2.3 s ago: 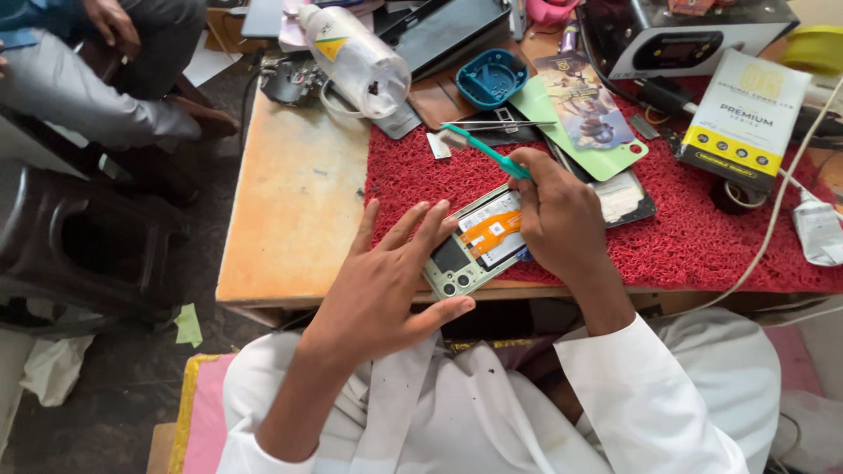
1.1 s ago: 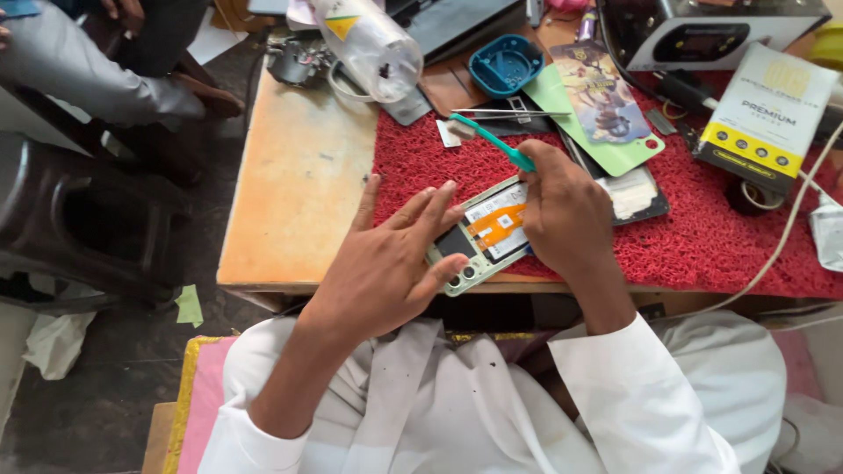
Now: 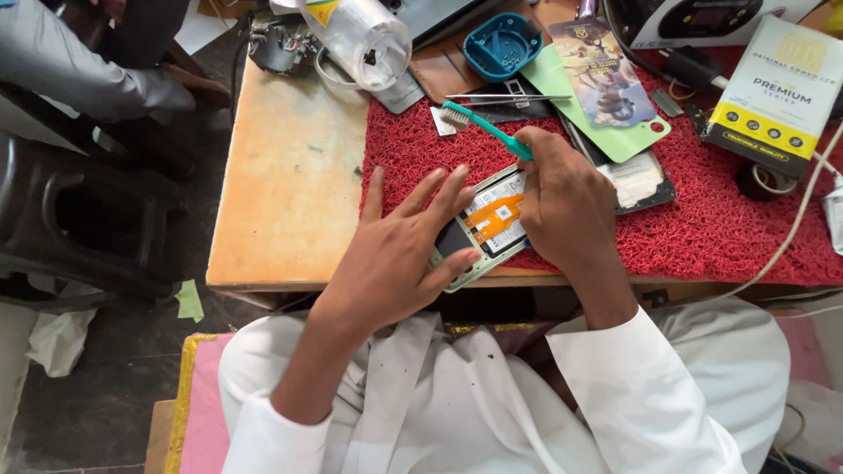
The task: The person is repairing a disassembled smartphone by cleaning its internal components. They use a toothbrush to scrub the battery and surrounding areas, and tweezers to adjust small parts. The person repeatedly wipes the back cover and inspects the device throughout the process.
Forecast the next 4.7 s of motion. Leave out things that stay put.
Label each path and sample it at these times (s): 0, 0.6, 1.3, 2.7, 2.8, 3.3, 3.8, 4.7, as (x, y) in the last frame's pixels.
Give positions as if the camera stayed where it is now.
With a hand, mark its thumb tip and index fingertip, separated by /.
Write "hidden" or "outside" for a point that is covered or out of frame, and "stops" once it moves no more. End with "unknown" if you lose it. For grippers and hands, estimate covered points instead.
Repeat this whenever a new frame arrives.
opened light green smartphone: (490, 224) (492, 224) (489, 231) (491, 222) (489, 217) (481, 226) (475, 228) (465, 228)
teal toothbrush: (510, 142) (515, 146) (509, 152) (538, 182) (516, 189) (495, 195) (498, 183) (506, 176)
left hand: (477, 256)/(461, 179) (474, 254)/(457, 181) (462, 263)/(449, 195) (486, 284)/(454, 199) (486, 279)/(456, 206) (475, 282)/(450, 241) (471, 283)/(443, 244) (468, 279)/(442, 241)
right hand: (533, 164)/(522, 137) (533, 164)/(523, 136) (530, 167)/(519, 139) (570, 198)/(526, 176) (558, 198)/(510, 178) (544, 192)/(492, 182) stops

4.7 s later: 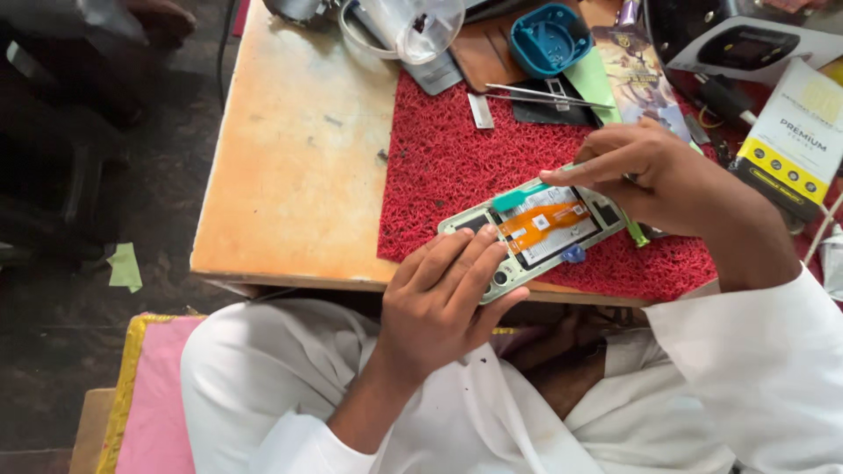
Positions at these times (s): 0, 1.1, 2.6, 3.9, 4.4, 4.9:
opened light green smartphone: (531, 230) (536, 223) (537, 227) (558, 210) (567, 224) (587, 224)
teal toothbrush: (560, 176) (551, 175) (616, 155) (613, 158) (632, 148) (623, 161)
left hand: (525, 285)/(504, 241) (526, 286)/(502, 239) (526, 282)/(503, 236) (566, 271)/(565, 164) (594, 260)/(554, 144) (567, 262)/(651, 193)
right hand: (591, 196)/(545, 183) (593, 190)/(541, 174) (635, 171)/(588, 153) (634, 156)/(632, 128) (649, 156)/(656, 119) (633, 194)/(629, 172)

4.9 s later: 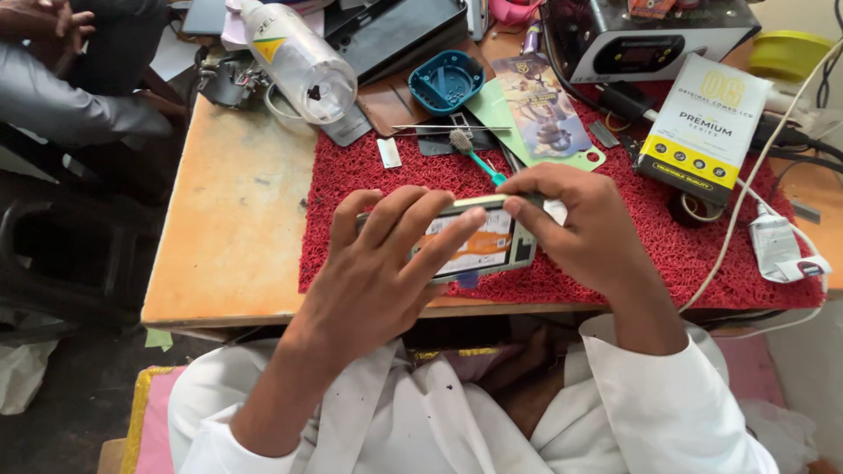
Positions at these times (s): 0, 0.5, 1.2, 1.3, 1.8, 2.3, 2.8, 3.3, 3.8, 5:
opened light green smartphone: (454, 241) (470, 262) (442, 251) (445, 253) (433, 287) (378, 283) (420, 214) (401, 228) (393, 230) (417, 226)
metal tweezers: (449, 129) (449, 129) (449, 129) (449, 129) (449, 129) (449, 129) (449, 129) (449, 129) (449, 129) (547, 243)
left hand: (445, 277)/(473, 209) (482, 272)/(459, 251) (475, 274)/(459, 260) (476, 275)/(461, 259) (444, 354)/(433, 340) (449, 323)/(440, 300) (383, 291)/(298, 191) (381, 286)/(317, 170) (378, 290)/(319, 180) (437, 247)/(407, 176)
right hand: (501, 207)/(499, 188) (529, 275)/(521, 249) (505, 292)/(512, 269) (503, 297)/(509, 273) (491, 334)/(493, 309) (507, 311)/(502, 293) (470, 178)/(467, 176) (479, 150)/(478, 138) (474, 134)/(469, 107) (551, 250)/(548, 228)

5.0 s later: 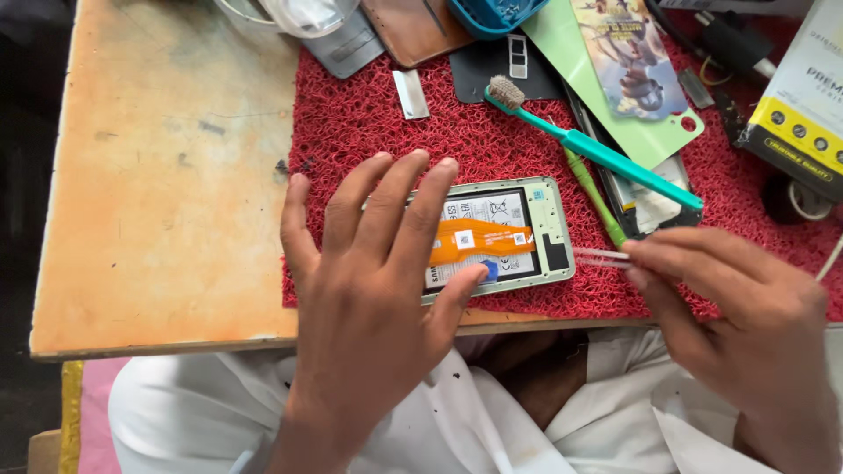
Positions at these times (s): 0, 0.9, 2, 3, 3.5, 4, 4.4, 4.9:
opened light green smartphone: (454, 242) (453, 249) (453, 251) (448, 255) (449, 251) (460, 225) (466, 229) (462, 221)
metal tweezers: (630, 259) (580, 196) (581, 199) (582, 197) (585, 195) (613, 180) (611, 189) (598, 187)
left hand: (480, 270)/(444, 164) (440, 316)/(377, 170) (440, 317)/(376, 169) (438, 320)/(374, 174) (434, 346)/(351, 166) outside (455, 289)/(386, 164) (452, 281)/(379, 174)
right hand: (633, 270)/(636, 240) (599, 208)/(590, 188) (597, 205)/(594, 187) (599, 209)/(596, 193) (601, 199)/(602, 185) (618, 189)/(624, 172) (615, 203)/(620, 184) (607, 201)/(609, 183)

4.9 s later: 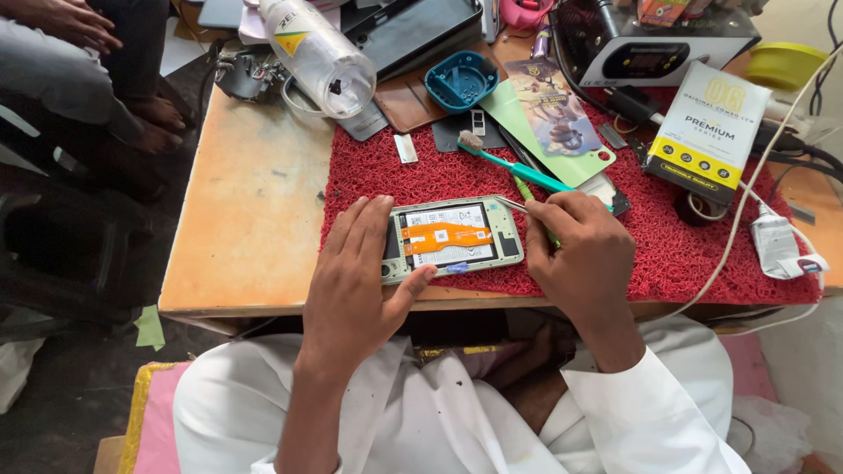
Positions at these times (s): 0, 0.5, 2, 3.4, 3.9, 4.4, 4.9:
metal tweezers: (524, 208) (521, 206) (507, 200) (505, 195) stops
right hand: (531, 216)/(529, 204) (528, 213)/(526, 205) (522, 209)/(508, 196) (516, 199)/(508, 189) stops

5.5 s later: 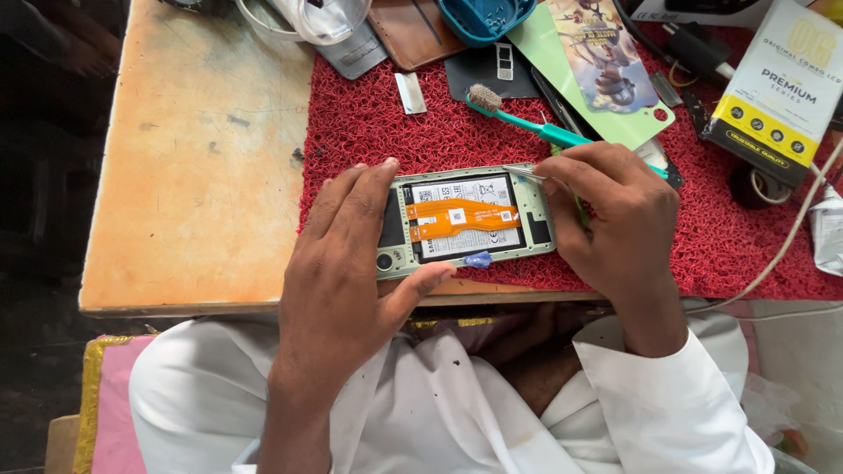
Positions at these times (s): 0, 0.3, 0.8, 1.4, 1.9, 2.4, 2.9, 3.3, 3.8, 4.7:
opened light green smartphone: (452, 221) (451, 222) (451, 221) (452, 221) (453, 221) (452, 223) (452, 221) (453, 224) (443, 238) (422, 230)
metal tweezers: (539, 176) (537, 184) (540, 176) (538, 177) (540, 175) (539, 184) (538, 174) (542, 176) (562, 182) (465, 187)
left hand: (451, 274)/(385, 166) (450, 273)/(386, 166) (451, 275)/(385, 164) (451, 273)/(386, 164) (452, 272)/(385, 165) (451, 272)/(386, 166) (451, 274)/(385, 164) (454, 274)/(386, 164) (450, 285)/(349, 154) (432, 297)/(323, 158)
right hand: (555, 182)/(544, 168) (553, 185)/(543, 174) (552, 183)/(545, 170) (552, 182)/(545, 171) (558, 182)/(548, 174) (554, 186)/(545, 177) (560, 180)/(549, 168) (567, 183)/(547, 171) (581, 192)/(564, 182) (487, 189)/(468, 182)

